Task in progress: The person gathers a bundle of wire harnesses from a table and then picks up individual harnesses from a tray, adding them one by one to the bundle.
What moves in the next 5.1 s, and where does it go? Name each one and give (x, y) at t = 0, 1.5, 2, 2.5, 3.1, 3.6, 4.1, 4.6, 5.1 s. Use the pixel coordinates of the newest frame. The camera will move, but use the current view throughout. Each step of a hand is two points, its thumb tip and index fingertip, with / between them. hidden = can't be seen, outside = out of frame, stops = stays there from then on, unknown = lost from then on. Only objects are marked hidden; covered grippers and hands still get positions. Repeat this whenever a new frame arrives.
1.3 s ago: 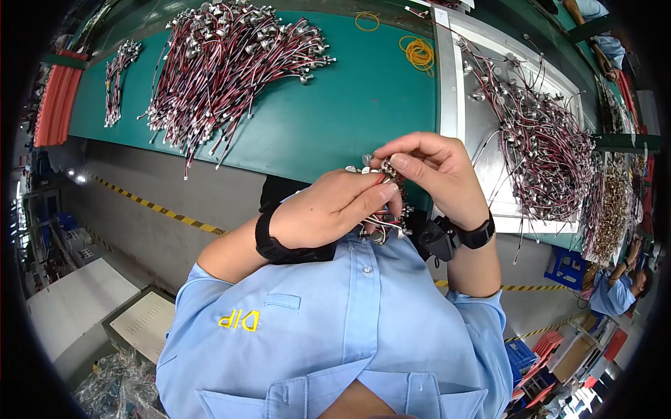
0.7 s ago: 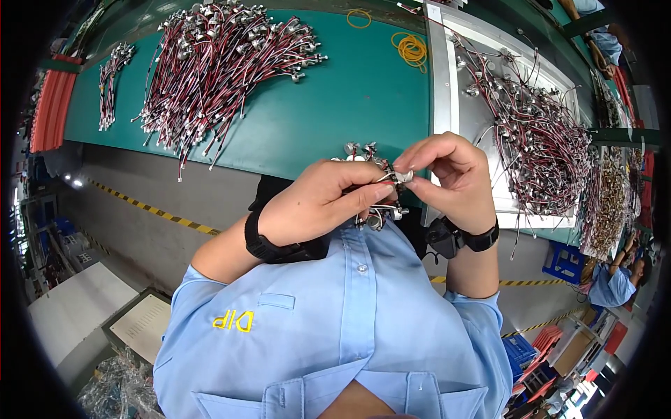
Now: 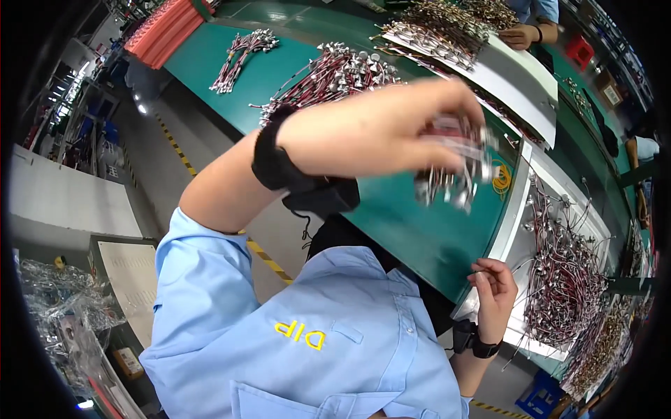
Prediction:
bundle of red-black wire harnesses: (453, 157) (341, 79) hidden hidden hidden hidden hidden hidden hidden
large aligned pile of wire harnesses: (333, 80) (333, 80) (295, 89) (313, 100) (340, 102) (350, 99) (358, 98) stops
left hand: (448, 169)/(470, 124) (337, 81)/(362, 55) (351, 100)/(363, 72) (328, 123)/(326, 89) (335, 89)/(318, 68) (342, 83)/(314, 62) (281, 75)/(288, 66) (347, 197)/(372, 111) (531, 177)/(542, 171)
right hand: (480, 274)/(481, 260) (470, 275)/(473, 262) (376, 107)/(355, 76) (350, 76)/(351, 52) (388, 148)/(400, 147) (367, 120)/(407, 111) (465, 284)/(469, 242) (544, 253)/(556, 242) (562, 239)/(565, 234)

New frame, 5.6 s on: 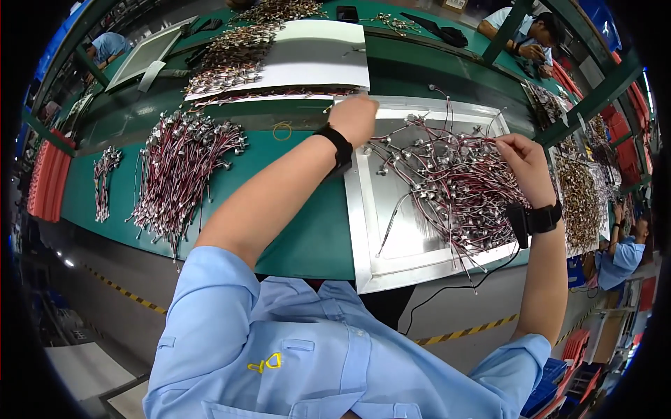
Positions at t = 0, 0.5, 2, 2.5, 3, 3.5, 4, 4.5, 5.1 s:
bundle of red-black wire harnesses: hidden hidden (462, 191) (426, 254) (364, 220) (374, 181) (392, 242) (366, 217) (392, 213)
left hand: (363, 121)/(369, 114) (417, 152)/(436, 143) (450, 186)/(447, 173) (409, 252)/(415, 249) (356, 242)/(363, 239) (379, 207)/(388, 197) (383, 248)/(389, 237) (367, 183)/(385, 201) (401, 180)/(417, 186)
right hand: (500, 147)/(497, 148) (497, 170)/(492, 164) (479, 209)/(483, 190) (522, 192)/(524, 178) (426, 220)/(424, 194) (426, 209)/(424, 191) (395, 260)/(388, 243) (433, 223)/(438, 209) (440, 195)/(443, 194)

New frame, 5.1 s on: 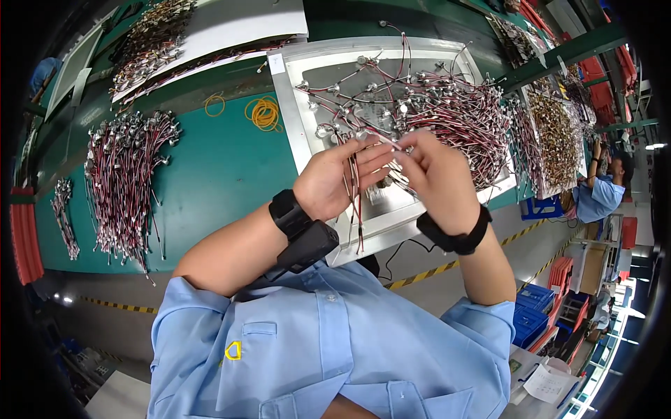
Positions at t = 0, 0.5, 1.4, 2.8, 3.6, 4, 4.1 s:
bundle of red-black wire harnesses: (352, 176) (351, 172) (333, 167) (305, 188) (318, 199) (300, 171) (323, 147)
left hand: (357, 138)/(377, 142) (339, 129)/(359, 130) (329, 126)/(344, 131) (307, 159)/(326, 163) (314, 161)/(330, 164) (312, 144)/(324, 153) (334, 149)/(329, 148)
right hand: (405, 152)/(409, 150) (382, 181)/(382, 187) (402, 207)/(408, 190) (348, 151)/(356, 148) (326, 180)/(328, 169) (425, 193)/(436, 189) (424, 198)/(435, 196)

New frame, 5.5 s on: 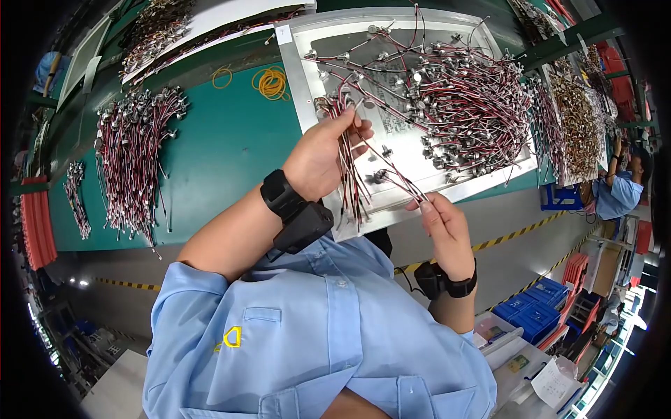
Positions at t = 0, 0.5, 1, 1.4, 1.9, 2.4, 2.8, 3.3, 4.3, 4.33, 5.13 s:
bundle of red-black wire harnesses: (346, 155) (342, 177) (349, 179) (365, 170) (320, 158) (281, 153) (276, 144) (302, 142) (279, 153) (280, 154) (335, 141)
small bunch of red-black harnesses: hidden hidden hidden (349, 76) (361, 83) (351, 82) (313, 70) (309, 136) hidden hidden hidden
small bunch of red-black harnesses: hidden hidden hidden hidden hidden hidden hidden (367, 60) (345, 67) (346, 67) (329, 78)
left hand: (355, 108)/(364, 120) (349, 129)/(366, 142) (354, 144)/(366, 151) (384, 166)/(393, 179) (330, 118)/(342, 140) (273, 109)/(293, 110) (278, 108)/(295, 103) (293, 105)/(314, 102) (272, 115)/(287, 116) (273, 114)/(288, 115) (338, 107)/(359, 112)
right hand: (423, 205)/(410, 206) (438, 163)/(427, 152) (384, 177)/(372, 155) (364, 96)/(341, 115) (370, 93)/(375, 92) (355, 87)/(357, 77) (321, 86)/(324, 69) (306, 130)/(306, 107) (357, 72)/(365, 59) (358, 69)/(367, 57) (342, 89)/(351, 80)

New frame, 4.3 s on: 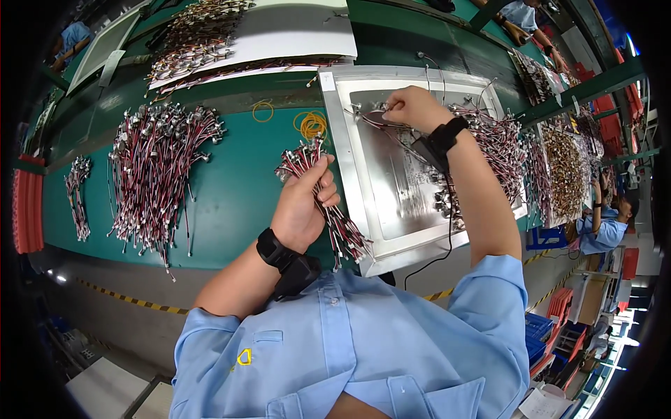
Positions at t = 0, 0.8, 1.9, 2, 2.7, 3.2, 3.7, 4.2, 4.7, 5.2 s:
bundle of red-black wire harnesses: (321, 197) (370, 190) (353, 204) (354, 210) (331, 217) (303, 214) (304, 216) (350, 193) (397, 229) (379, 219)
small bunch of red-black harnesses: (380, 123) (384, 140) hidden hidden hidden hidden hidden hidden hidden hidden
single red-black wire harness: hidden hidden (381, 125) (381, 125) (381, 125) (377, 123) (374, 116) (376, 201) hidden hidden
thick handful of red-black harnesses: hidden hidden hidden hidden hidden hidden hidden hidden (500, 162) (469, 144)
left hand: (318, 159)/(331, 162) (376, 161)/(392, 167) (353, 168)/(367, 178) (358, 173)/(371, 182) (327, 170)/(340, 179) (302, 179)/(316, 189) (304, 178)/(320, 184) (361, 162)/(371, 178) (423, 210)/(417, 224) (401, 186)/(391, 196)
right hand: (386, 123)/(393, 112) (385, 147)/(390, 138) (401, 163)/(398, 151) (404, 144)/(406, 134) (352, 186)/(336, 182) (383, 123)/(386, 117) (374, 114)/(378, 107) (372, 200)/(375, 182) (427, 174)/(397, 166) (478, 164)/(472, 132)

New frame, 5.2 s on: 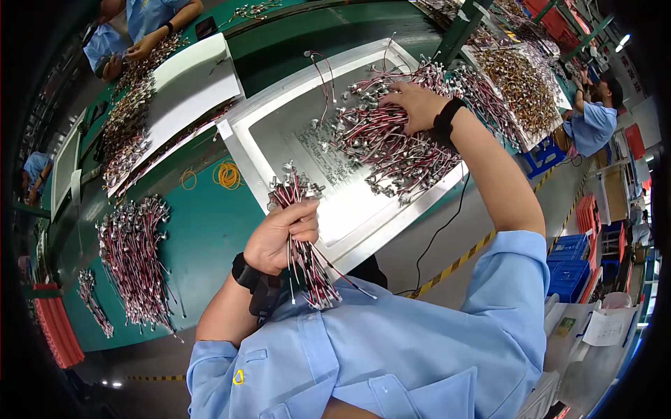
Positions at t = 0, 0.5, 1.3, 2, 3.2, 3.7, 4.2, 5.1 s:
bundle of red-black wire harnesses: (300, 233) (301, 238) (305, 221) (324, 205) (265, 231) (271, 240) (294, 237) (303, 215)
thick handful of red-black harnesses: (383, 113) (376, 104) (375, 42) (346, 98) hidden hidden hidden hidden
left hand: (308, 194)/(302, 207) (302, 192)/(304, 207) (295, 168)/(311, 173) (309, 136)/(330, 155) (272, 206)/(276, 211) (286, 217)/(289, 224) (319, 218)/(317, 226) (310, 229)/(322, 232)
right hand: (408, 126)/(386, 99) (395, 102)/(389, 89) (385, 33)/(386, 23) (361, 101)/(366, 86) (397, 64)/(373, 55) (337, 140)/(321, 130) (276, 189)/(276, 191) (324, 141)/(309, 157)

